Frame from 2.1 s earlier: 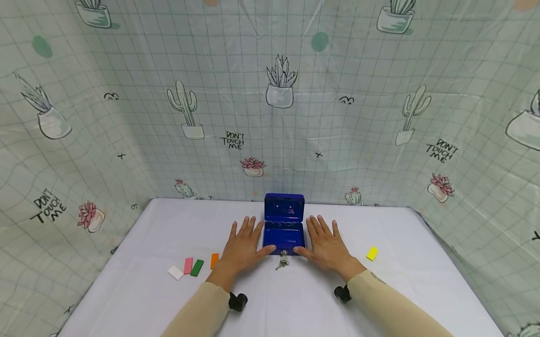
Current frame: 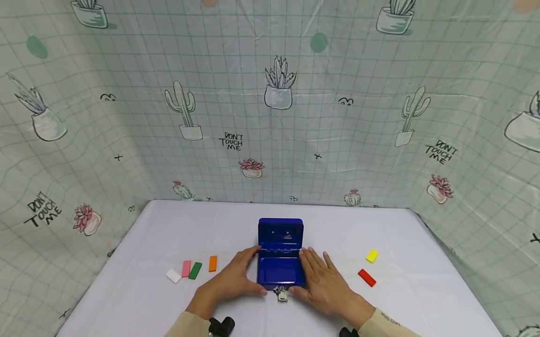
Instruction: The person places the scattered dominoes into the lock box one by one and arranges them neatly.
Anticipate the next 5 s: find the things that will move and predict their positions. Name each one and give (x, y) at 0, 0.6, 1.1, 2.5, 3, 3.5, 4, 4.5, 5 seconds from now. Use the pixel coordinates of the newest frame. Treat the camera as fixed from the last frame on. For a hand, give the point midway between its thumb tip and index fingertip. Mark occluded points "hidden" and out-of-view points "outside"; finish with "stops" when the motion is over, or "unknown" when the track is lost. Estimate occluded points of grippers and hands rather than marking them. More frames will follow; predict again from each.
red domino: (367, 277) (367, 277) (367, 277) (367, 277) (360, 275) (355, 272) (348, 266) (333, 260) (313, 257)

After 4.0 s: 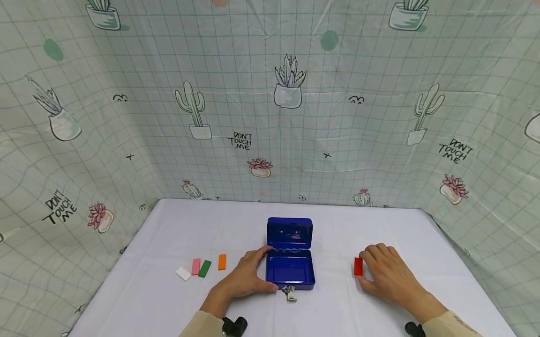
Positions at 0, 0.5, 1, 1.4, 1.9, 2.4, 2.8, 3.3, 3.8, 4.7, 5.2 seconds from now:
red domino: (359, 267) (343, 261) (323, 258) (305, 258) (283, 261) (274, 264) stops
right hand: (362, 264) (348, 259) (328, 255) (309, 257) (288, 259) (278, 262) stops

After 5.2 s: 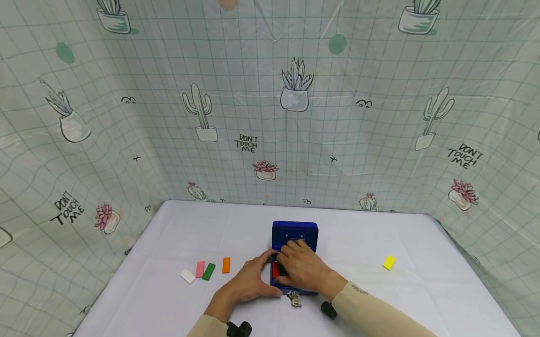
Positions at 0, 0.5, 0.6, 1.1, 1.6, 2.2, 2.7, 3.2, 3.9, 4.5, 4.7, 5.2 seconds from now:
yellow domino: (389, 262) (389, 262) (389, 262) (389, 262) (389, 262) (389, 262) (389, 262) (389, 262) (386, 261) (380, 256) (371, 252) (354, 249)
right hand: (280, 268) (290, 259) (293, 258) (312, 252) (346, 248) (378, 256) (389, 261) (391, 263) (388, 262) (381, 255) (373, 252) (359, 247)

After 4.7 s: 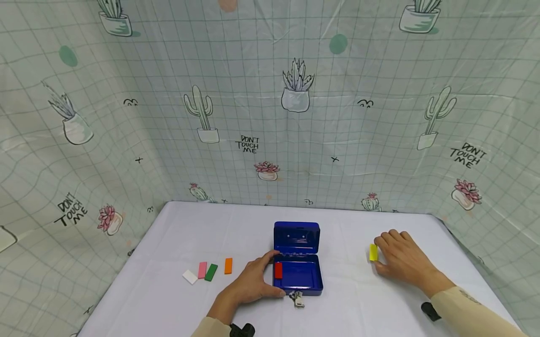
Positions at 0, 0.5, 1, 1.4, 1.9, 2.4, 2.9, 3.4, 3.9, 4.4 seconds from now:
yellow domino: (373, 253) (357, 249) (348, 248) (337, 249) (323, 252) (298, 260) (289, 267) (286, 270) stops
right hand: (376, 252) (361, 248) (353, 248) (343, 249) (327, 251) (302, 259) (294, 267) (291, 268) stops

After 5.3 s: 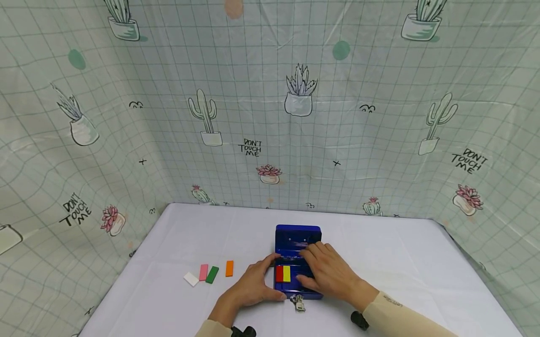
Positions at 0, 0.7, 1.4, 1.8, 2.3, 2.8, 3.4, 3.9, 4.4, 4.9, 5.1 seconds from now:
right hand: (301, 263) (317, 266) (316, 274) stops

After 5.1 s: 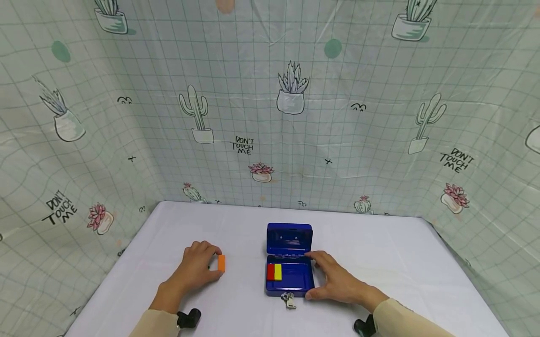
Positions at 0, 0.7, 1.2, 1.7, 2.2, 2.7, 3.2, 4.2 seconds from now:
orange domino: (222, 262) (246, 255) (276, 263) (285, 268) (287, 270) stops
left hand: (224, 262) (248, 255) (278, 261) (288, 265) (289, 267) (287, 269) (287, 270) (287, 265)

